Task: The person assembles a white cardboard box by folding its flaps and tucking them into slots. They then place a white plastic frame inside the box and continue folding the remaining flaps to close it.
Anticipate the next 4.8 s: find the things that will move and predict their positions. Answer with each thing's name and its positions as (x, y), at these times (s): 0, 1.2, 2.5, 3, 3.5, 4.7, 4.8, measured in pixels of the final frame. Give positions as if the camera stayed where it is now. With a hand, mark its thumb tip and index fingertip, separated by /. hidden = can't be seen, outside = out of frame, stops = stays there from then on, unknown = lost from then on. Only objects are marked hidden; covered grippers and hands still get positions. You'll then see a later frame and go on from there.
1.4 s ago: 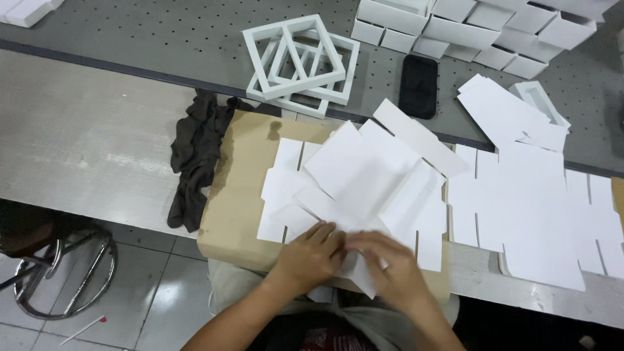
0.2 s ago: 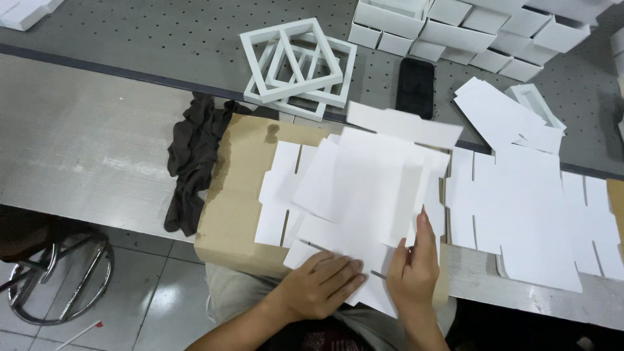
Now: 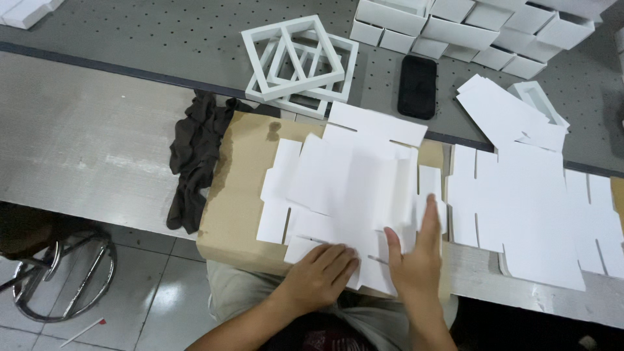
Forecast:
white cardboard box blank: (356, 190) (362, 174) (362, 173) (363, 170) (364, 171) (365, 178) (367, 181)
left hand: (350, 269)/(356, 261) (346, 234)/(356, 213) (349, 239)/(353, 224) (355, 203)/(365, 191) (367, 202)/(374, 180) (371, 215)/(376, 214) (378, 220)/(379, 219)
right hand: (394, 232)/(427, 205) (387, 228)/(383, 223) (367, 239)/(365, 220) (375, 204)/(380, 199) (367, 206)/(377, 179) (399, 220)/(392, 214) (401, 225)/(399, 219)

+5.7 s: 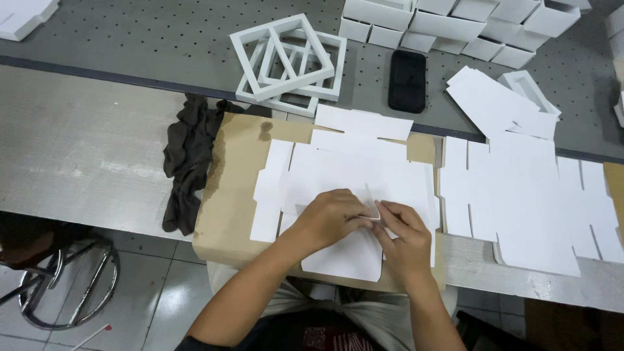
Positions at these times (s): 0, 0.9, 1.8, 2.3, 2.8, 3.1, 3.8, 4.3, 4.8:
white cardboard box blank: (357, 180) (351, 182) (344, 181) (353, 180) (334, 212) stops
left hand: (370, 223)/(371, 220) (353, 237)/(349, 243) (355, 262)/(354, 234) (378, 309)/(389, 255) (371, 257)/(369, 233) (367, 257)/(368, 231) (364, 255)/(373, 227) (363, 257)/(373, 227) (366, 255)/(375, 222)
right hand: (370, 222)/(377, 204) (368, 231)/(366, 234) (398, 224)/(400, 210) (437, 209)/(443, 202) (418, 235)/(417, 207) (385, 278)/(378, 244) (404, 244)/(386, 238) (398, 241)/(390, 234) (392, 225)/(406, 211)

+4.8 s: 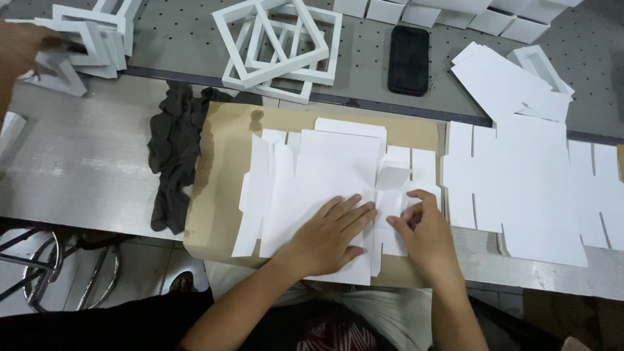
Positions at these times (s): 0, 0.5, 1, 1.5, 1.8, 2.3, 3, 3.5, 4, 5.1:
white cardboard box blank: (332, 205) (333, 205) (334, 205) (335, 204) (335, 206) (337, 206) (342, 209) (341, 209) (341, 209) (353, 214)
left hand: (364, 250)/(374, 215) (365, 251)/(375, 220) (366, 250)/(377, 216) (361, 252)/(375, 220) (221, 205)/(225, 197) (256, 238)/(282, 203) (264, 242)/(282, 227) (284, 223)/(273, 230) (286, 215)/(296, 196) (280, 241)/(286, 230)
right hand: (392, 217)/(407, 201) (389, 218)/(393, 215) (380, 222)/(388, 215) (382, 223)/(399, 195) (386, 227)/(409, 201) (388, 226)/(408, 226) (399, 222)/(414, 213) (398, 222)/(413, 214) (397, 221)/(412, 213) (424, 243)/(434, 238)

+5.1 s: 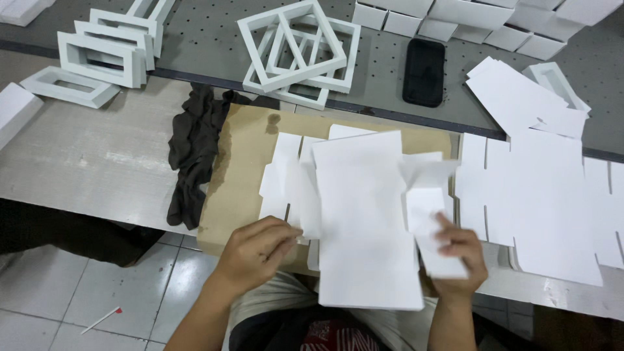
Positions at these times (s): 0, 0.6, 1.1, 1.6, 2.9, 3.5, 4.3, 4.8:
white cardboard box blank: (364, 216) (346, 203) (338, 194) (323, 194) (324, 196) (328, 199) stops
left hand: (292, 239)/(298, 229) (343, 285)/(348, 261) (309, 254)/(326, 244) (353, 232)/(367, 207) (329, 236)/(362, 214) (349, 243)/(366, 217) stops
right hand: (434, 250)/(444, 245) (398, 248)/(392, 230) (407, 267)/(408, 238) (377, 266)/(363, 241) (382, 252)/(366, 236) (394, 239)/(373, 231) (379, 228)/(376, 229) (378, 222)/(400, 203)

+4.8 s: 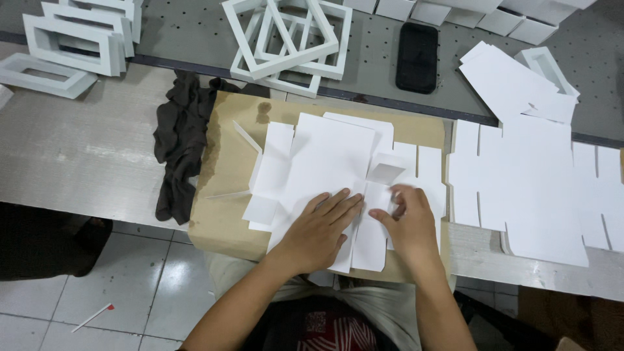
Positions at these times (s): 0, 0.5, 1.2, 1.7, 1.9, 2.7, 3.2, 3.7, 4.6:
white cardboard box blank: (323, 190) (322, 190) (323, 191) (322, 205) (322, 205) (325, 207) (322, 209) stops
left hand: (345, 236)/(362, 207) (345, 235)/(365, 212) (205, 181)/(214, 172) (262, 189)/(253, 174) (274, 193)/(261, 174) (283, 191)/(283, 170) (271, 199)/(297, 180) (276, 200)/(294, 169) (281, 198)/(299, 185)
right hand: (373, 211)/(395, 192) (371, 210)/(375, 208) (453, 196)/(424, 198) (396, 208)/(392, 200) (392, 206)/(392, 194) (384, 185)/(377, 174) (356, 187)/(356, 186) (355, 185)/(385, 158) (358, 183)/(361, 179)

